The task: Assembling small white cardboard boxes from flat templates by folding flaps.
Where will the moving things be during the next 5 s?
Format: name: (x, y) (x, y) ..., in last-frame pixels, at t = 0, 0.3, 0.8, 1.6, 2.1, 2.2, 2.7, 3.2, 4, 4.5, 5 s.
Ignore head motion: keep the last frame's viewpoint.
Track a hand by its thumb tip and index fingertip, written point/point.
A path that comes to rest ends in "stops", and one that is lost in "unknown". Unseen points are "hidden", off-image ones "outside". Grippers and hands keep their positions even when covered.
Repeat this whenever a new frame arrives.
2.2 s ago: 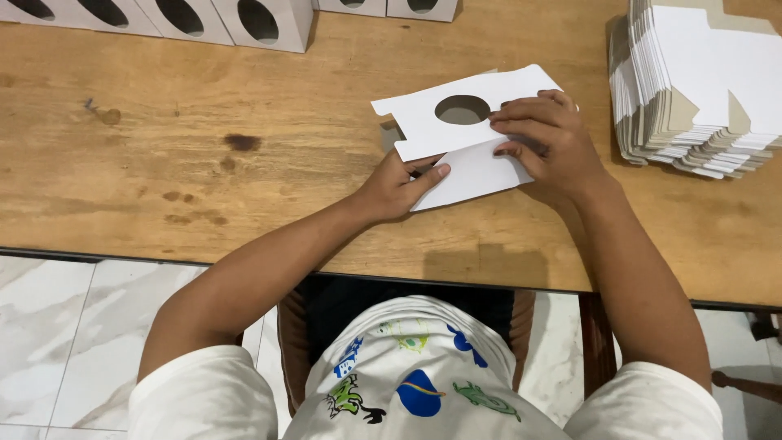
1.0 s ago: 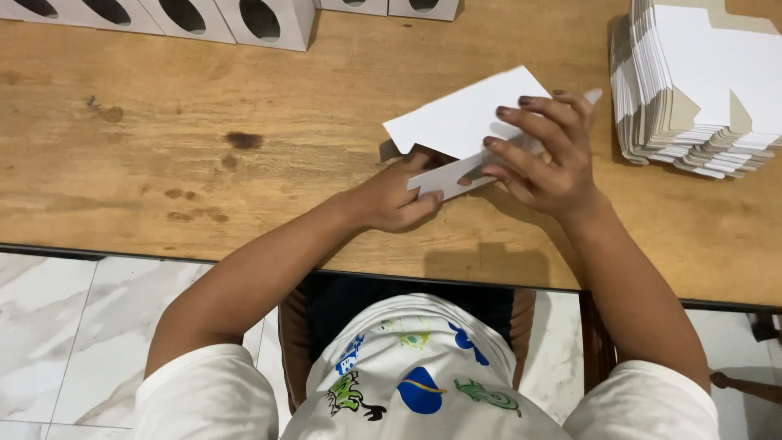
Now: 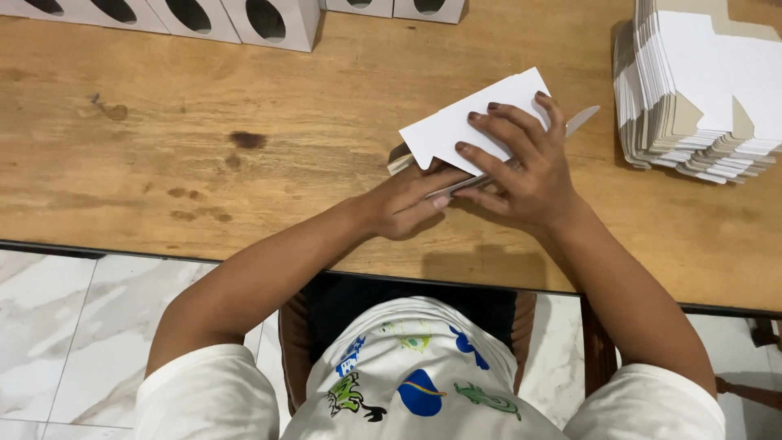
white cardboard box with oval window: (485, 141) (475, 141) (493, 154) (516, 146) (508, 154) (504, 158) (514, 164) (503, 163) (507, 166) (521, 63) (511, 21)
left hand: (451, 190)/(487, 172) (430, 151)/(464, 137) (446, 140)/(455, 137) (461, 189)/(464, 141) (465, 199)/(465, 167) (468, 203)/(468, 174) (467, 188)/(465, 161) (479, 204)/(453, 165) (464, 186)/(459, 169) (482, 74)/(472, 19) (471, 71)/(453, 40)
right hand: (448, 193)/(454, 146) (475, 159)/(461, 137) (481, 154)/(463, 145) (519, 137)/(493, 118) (505, 143)/(478, 136) (492, 153)/(466, 152) (513, 149)/(480, 150) (506, 147)/(477, 151) (507, 158)/(483, 152) (553, 18)/(536, 13) (562, 42)/(580, 11)

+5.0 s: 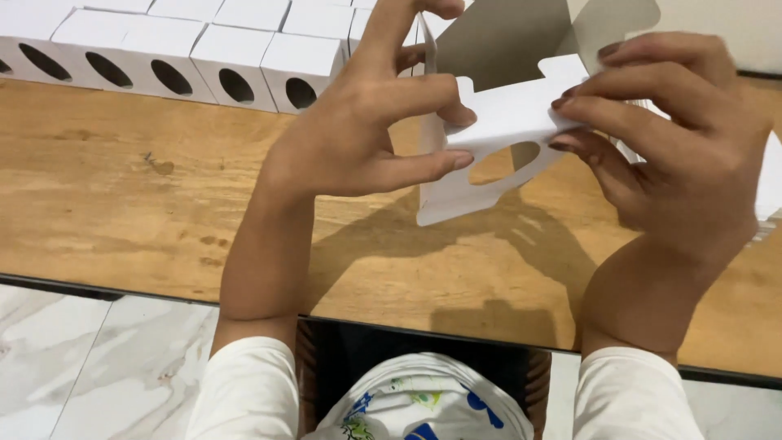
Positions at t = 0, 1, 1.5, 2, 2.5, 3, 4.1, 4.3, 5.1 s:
white cardboard box with oval window: (507, 110) (530, 101) (519, 109) (517, 105) (512, 103) (509, 101) (485, 137) (481, 146) (512, 83)
left hand: (475, 148)/(460, 124) (487, 148)/(465, 130) (486, 147)/(461, 126) (486, 154)/(463, 127) (489, 161)/(467, 127) (500, 161)/(486, 99) (466, 135)/(472, 75) (432, 155)/(444, 93) (467, 55)/(447, 42)
right hand: (551, 126)/(563, 103) (567, 124)/(580, 116) (583, 88)/(575, 122) (572, 90)/(556, 124) (530, 103)/(531, 117) (487, 117)/(490, 125) (495, 140)/(517, 126) (597, 164)/(606, 97) (556, 49)/(609, 96)

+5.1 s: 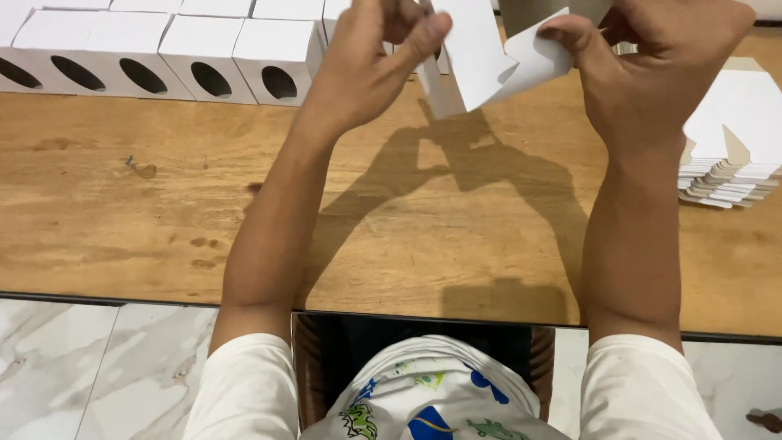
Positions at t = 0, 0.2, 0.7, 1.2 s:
white cardboard box with oval window: (495, 49) (499, 37) (463, 27) (456, 25)
left hand: (444, 21)/(423, 8) (488, 71)/(440, 0) (471, 27)/outside (482, 50)/outside
right hand: (541, 7)/(601, 55) outside/(583, 28) (451, 70)/(467, 4) (536, 9)/(526, 25)

